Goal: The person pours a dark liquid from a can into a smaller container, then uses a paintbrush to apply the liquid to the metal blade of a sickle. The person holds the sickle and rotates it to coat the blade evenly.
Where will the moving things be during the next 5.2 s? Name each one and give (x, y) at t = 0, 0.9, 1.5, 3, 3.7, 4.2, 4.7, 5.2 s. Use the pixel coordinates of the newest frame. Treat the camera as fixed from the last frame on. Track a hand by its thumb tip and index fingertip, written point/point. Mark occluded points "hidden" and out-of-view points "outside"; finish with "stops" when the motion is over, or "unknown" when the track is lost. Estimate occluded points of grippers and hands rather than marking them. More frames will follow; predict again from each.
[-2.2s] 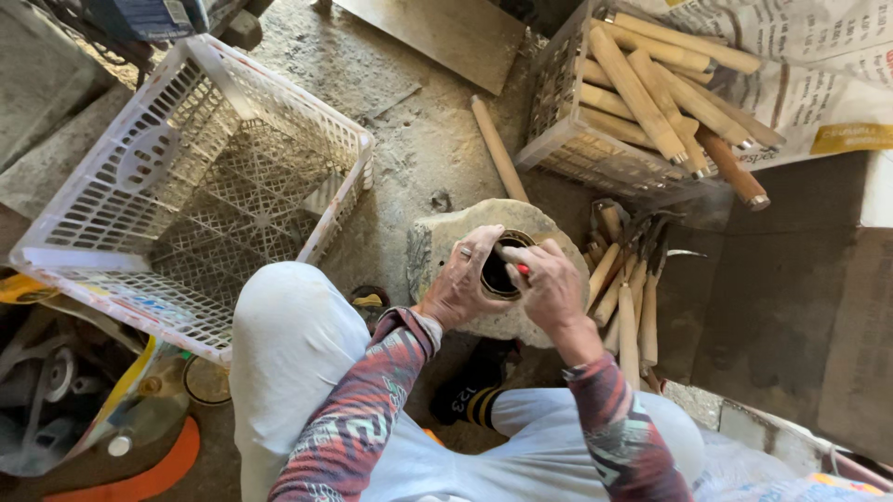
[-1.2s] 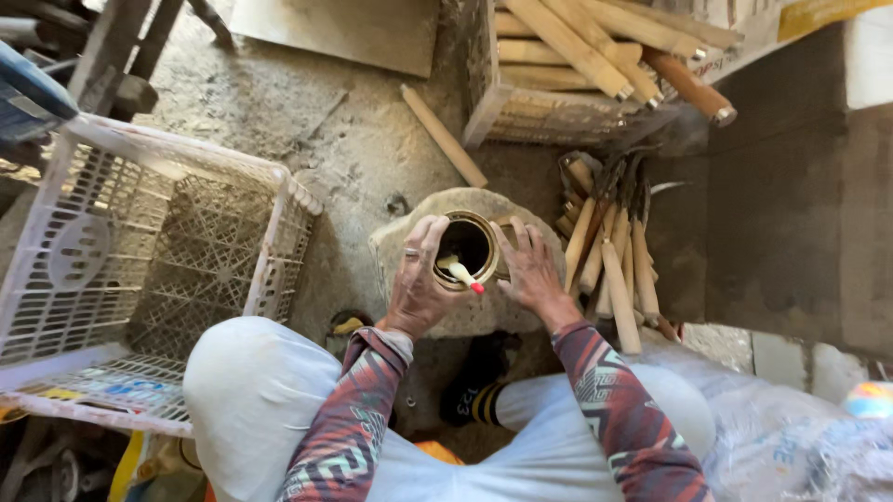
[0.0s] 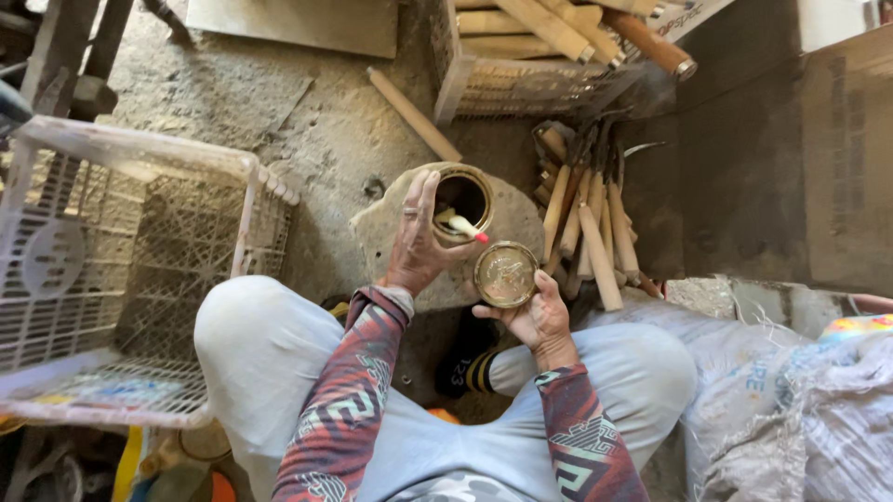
open yellow-labelled tin can: (458, 205) (440, 230) (447, 201) (460, 207) (463, 211) stops
round metal can lid: (505, 275) (435, 281) stops
red-tipped paintbrush: (462, 226) (462, 226) (454, 224) (470, 204) stops
left hand: (472, 244)/(434, 175) (363, 265)/(311, 216) (444, 255)/(408, 171) (475, 243)/(440, 172) (477, 247)/(446, 174) stops
right hand: (540, 269)/(500, 252) (475, 290)/(470, 280) (452, 232)/(455, 204) (468, 206)/(468, 199) (464, 204)/(463, 192) (468, 208)/(468, 201) stops

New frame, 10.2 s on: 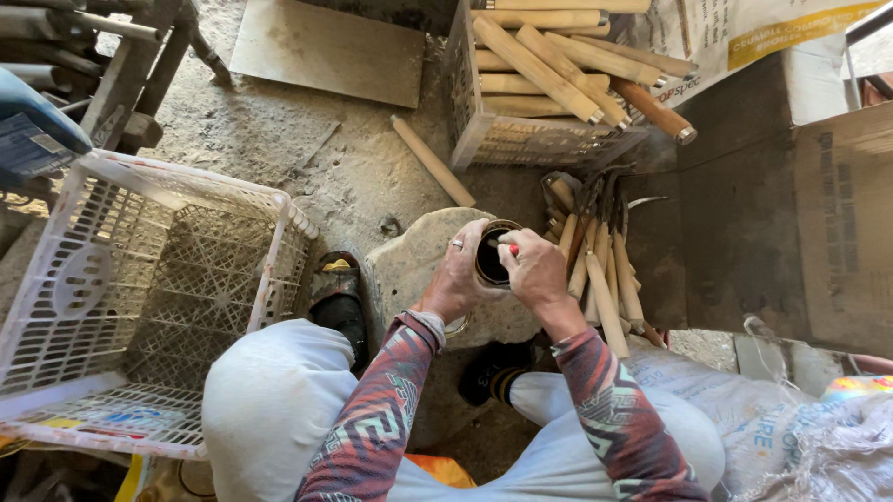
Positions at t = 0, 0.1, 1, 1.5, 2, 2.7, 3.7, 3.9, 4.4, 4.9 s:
open yellow-labelled tin can: (495, 255) (496, 255) (521, 253) stops
red-tipped paintbrush: (504, 247) (504, 254) (515, 266) hidden hidden hidden (499, 270) (489, 275) (533, 263) (550, 254)
sickle with wooden handle: (590, 258) (590, 258) (590, 258) (577, 255) (574, 239) (549, 206) (510, 158) (533, 184) (533, 177) (509, 170)
left hand: (509, 285)/(488, 219) (509, 286)/(488, 220) (500, 239)/(495, 203) (560, 245)/(590, 221) (605, 217)/(600, 207) (626, 222)/(598, 193) (531, 189)/(513, 198) (542, 206)/(518, 212) (546, 201)/(521, 206) (532, 197)/(521, 199)
right hand: (501, 249)/(502, 242) (502, 255)/(502, 249) (621, 235)/(601, 226) (581, 286)/(597, 267) (562, 267)/(562, 276) (525, 322)/(542, 311) (490, 290)/(491, 266) (483, 281)/(481, 267) (546, 254)/(541, 257) (564, 249)/(560, 254)

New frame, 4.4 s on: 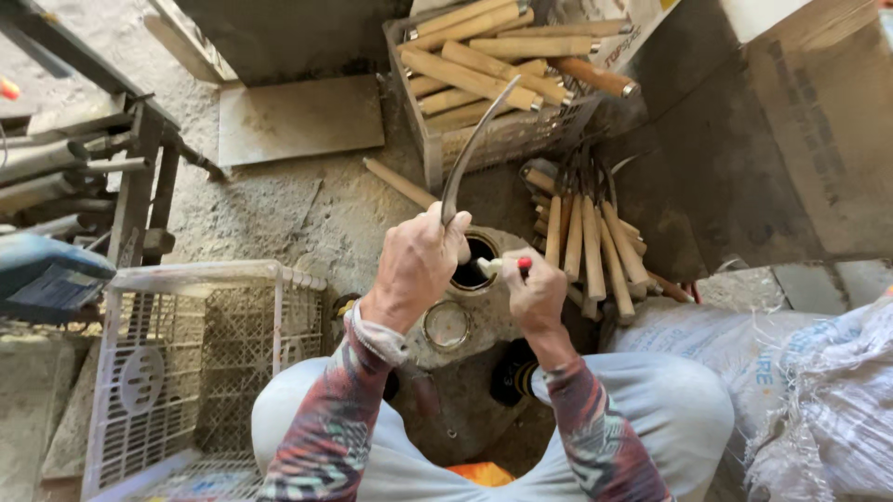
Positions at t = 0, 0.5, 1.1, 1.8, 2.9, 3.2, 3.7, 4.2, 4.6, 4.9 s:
red-tipped paintbrush: (497, 266) (502, 255) (495, 261) (503, 257) (514, 259) (516, 254) (493, 264) (501, 254) (523, 248) (524, 255)
sickle with wooden handle: (451, 195) (427, 196) (427, 198) (461, 200) (459, 201) (460, 197) (464, 202) (460, 198) (468, 202) (471, 213)
left hand: (466, 213)/(450, 224) (452, 214)/(448, 217) (443, 220)/(440, 220) (467, 224)/(457, 226) (467, 225)/(455, 228) (465, 226)/(455, 226) (467, 227)/(459, 226) (464, 223)/(459, 215) (470, 229)/(465, 218) (485, 230)/(465, 223)
right hand: (508, 255)/(507, 258) (517, 247)/(516, 252) (495, 247)/(492, 252) (518, 247)/(506, 248) (536, 251)/(520, 250) (537, 248)/(521, 247) (486, 258)/(486, 261) (519, 243)/(505, 244) (551, 240)/(531, 242) (546, 249)/(530, 252)

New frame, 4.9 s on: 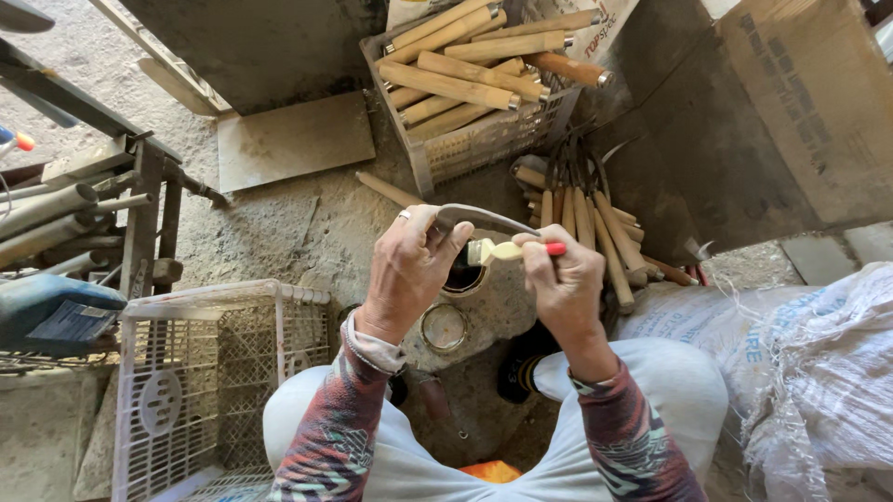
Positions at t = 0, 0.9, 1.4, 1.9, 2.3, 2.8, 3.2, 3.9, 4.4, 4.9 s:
red-tipped paintbrush: (505, 251) (501, 251) (483, 258) (479, 267) (486, 252) (496, 246) (491, 257) (472, 272) (481, 253) (480, 257)
sickle with wooden handle: (451, 215) (429, 227) (419, 224) (406, 211) (411, 207) (420, 203) (419, 208) (405, 203) (404, 193) (417, 201)
left hand: (465, 230)/(446, 224) (448, 227)/(438, 214) (445, 224)/(439, 220) (437, 224)/(432, 218) (439, 222)/(432, 227) (447, 220)/(440, 217) (445, 220)/(436, 219) (433, 216)/(427, 217) (428, 212)/(425, 202) (442, 216)/(441, 212)
right hand: (527, 244)/(513, 248) (523, 244)/(510, 247) (493, 246)/(489, 251) (473, 261)/(476, 266) (503, 239)/(495, 241) (518, 237)/(508, 238) (509, 240)/(502, 242) (464, 267)/(469, 272) (495, 243)/(487, 243) (494, 239)/(485, 239)

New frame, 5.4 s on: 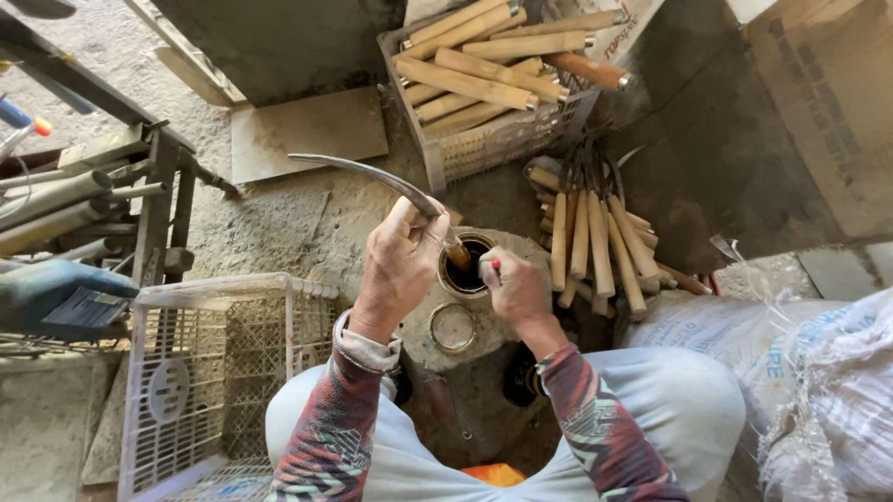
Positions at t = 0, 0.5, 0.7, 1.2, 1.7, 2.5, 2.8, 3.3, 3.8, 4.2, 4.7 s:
red-tipped paintbrush: (491, 265) (487, 253) (492, 252) (498, 256) (500, 248) (482, 261) (502, 260) (536, 269) (531, 270) (530, 275) (539, 270)
sickle with wooden handle: (416, 198) (410, 197) (419, 199) (432, 196) (440, 194) (431, 193) (439, 197) (446, 218) (445, 219) (449, 221) (458, 220)
left hand: (444, 216)/(439, 210) (446, 218)/(437, 213) (451, 226)/(445, 217) (463, 231)/(455, 203) (465, 229)/(455, 202) (459, 229)/(454, 196) (468, 229)/(462, 210) (479, 222)/(468, 220) (475, 214)/(467, 214) (471, 208)/(466, 200) (480, 213)/(474, 212)
right hand: (482, 259)/(481, 261) (496, 246)/(490, 245) (503, 246)/(496, 243) (511, 248)/(502, 246) (511, 244)/(505, 240) (475, 259)/(477, 263) (522, 255)/(509, 253) (569, 279)/(559, 269) (565, 287)/(551, 267) stops

